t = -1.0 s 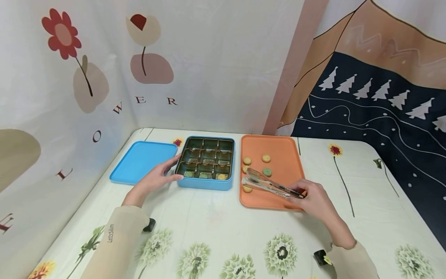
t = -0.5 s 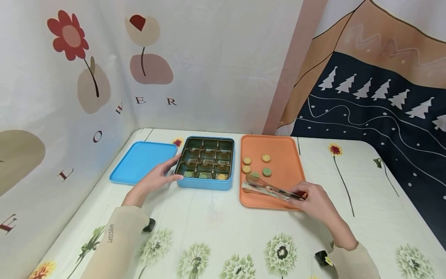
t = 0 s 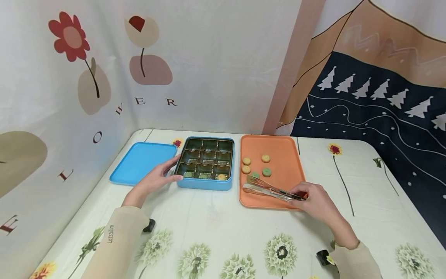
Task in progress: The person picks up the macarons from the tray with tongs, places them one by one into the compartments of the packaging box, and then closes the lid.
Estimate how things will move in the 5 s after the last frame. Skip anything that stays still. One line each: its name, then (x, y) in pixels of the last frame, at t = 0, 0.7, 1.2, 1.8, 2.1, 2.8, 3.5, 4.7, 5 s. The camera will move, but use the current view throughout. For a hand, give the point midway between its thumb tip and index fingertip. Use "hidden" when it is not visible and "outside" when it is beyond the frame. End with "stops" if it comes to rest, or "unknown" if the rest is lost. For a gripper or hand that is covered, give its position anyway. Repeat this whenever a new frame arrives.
metal tongs: (272, 190) (273, 190) (272, 191) (271, 181) (269, 173) (248, 160) (242, 160) (255, 160) (259, 162)
yellow macaron: (247, 188) (247, 188) (248, 187) (248, 174) (246, 165) (227, 153) (222, 156) (222, 164) (222, 164)
right hand: (282, 200) (282, 200) (282, 200) (281, 192) (278, 183) (257, 169) (249, 170) (262, 170) (267, 173)

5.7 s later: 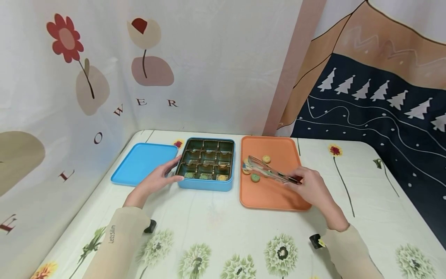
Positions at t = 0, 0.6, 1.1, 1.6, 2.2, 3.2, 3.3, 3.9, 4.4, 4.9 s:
metal tongs: (270, 172) (278, 179) (278, 182) (278, 182) (273, 170) (239, 156) (235, 156) (226, 158) (240, 155) (257, 157)
green macaron: (255, 178) (255, 178) (255, 178) (255, 176) (251, 162) (219, 147) (215, 149) (207, 163) stops
right hand: (279, 182) (287, 188) (287, 192) (286, 191) (281, 180) (246, 165) (243, 166) (235, 169) (247, 166) (262, 168)

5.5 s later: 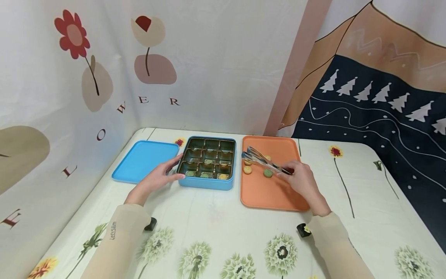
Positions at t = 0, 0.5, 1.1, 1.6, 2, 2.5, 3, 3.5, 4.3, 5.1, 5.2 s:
metal tongs: (266, 162) (267, 164) (267, 164) (267, 163) (268, 159) (269, 159) (270, 164) (265, 160) (257, 153) (223, 154) (219, 153)
yellow macaron: (247, 162) (247, 162) (247, 162) (247, 162) (246, 157) (248, 156) (248, 156) (248, 156) (242, 146) (206, 145) (202, 147)
right hand: (273, 172) (275, 174) (274, 174) (275, 173) (276, 169) (276, 170) (278, 173) (271, 169) (265, 163) (230, 163) (226, 163)

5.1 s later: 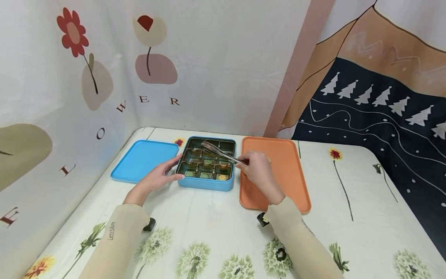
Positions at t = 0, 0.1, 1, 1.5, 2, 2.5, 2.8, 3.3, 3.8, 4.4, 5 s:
metal tongs: (223, 154) (218, 154) (213, 156) (233, 156) (254, 163) (266, 170) (270, 173) (269, 176) (269, 176) (264, 164) (248, 151)
yellow macaron: (206, 146) (202, 147) (192, 162) stops
yellow macaron: (247, 171) (247, 171) (247, 171) (247, 171) (247, 171) (247, 171) (247, 171) (247, 171) (249, 169) (245, 156) (230, 143)
right hand: (230, 164) (226, 164) (221, 166) (238, 167) (259, 174) (274, 180) (276, 184) (277, 186) (276, 185) (272, 172) (253, 161)

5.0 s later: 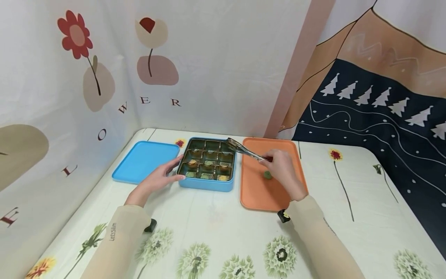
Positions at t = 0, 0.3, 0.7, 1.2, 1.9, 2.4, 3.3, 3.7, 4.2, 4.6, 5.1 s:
metal tongs: (248, 152) (244, 149) (251, 147) (270, 154) (284, 164) (285, 169) (279, 167) (277, 159) (275, 155) (274, 154) (256, 148)
yellow macaron: (231, 143) (225, 152) stops
yellow macaron: (267, 161) (267, 161) (267, 161) (267, 161) (267, 161) (267, 161) (258, 155) (259, 149) (261, 148) (260, 146) (242, 139)
right hand: (254, 161) (249, 158) (256, 158) (276, 164) (291, 175) (293, 181) (286, 176) (283, 170) (279, 165) (279, 163) (261, 157)

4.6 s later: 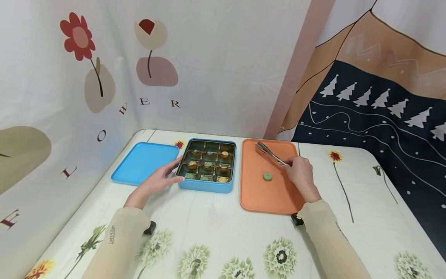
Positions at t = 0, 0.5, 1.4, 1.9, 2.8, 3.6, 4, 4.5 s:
metal tongs: (273, 155) (256, 149) (232, 150) (249, 154) (286, 176) (290, 182) (279, 167) (243, 150)
yellow macaron: (260, 147) (241, 140) (210, 152) stops
green macaron: (268, 176) (268, 176) (268, 176) (268, 176) (268, 176) (268, 174) (256, 158) (225, 142)
right hand: (278, 164) (261, 158) (236, 161) (254, 165) (294, 187) (298, 192) (286, 177) (248, 160)

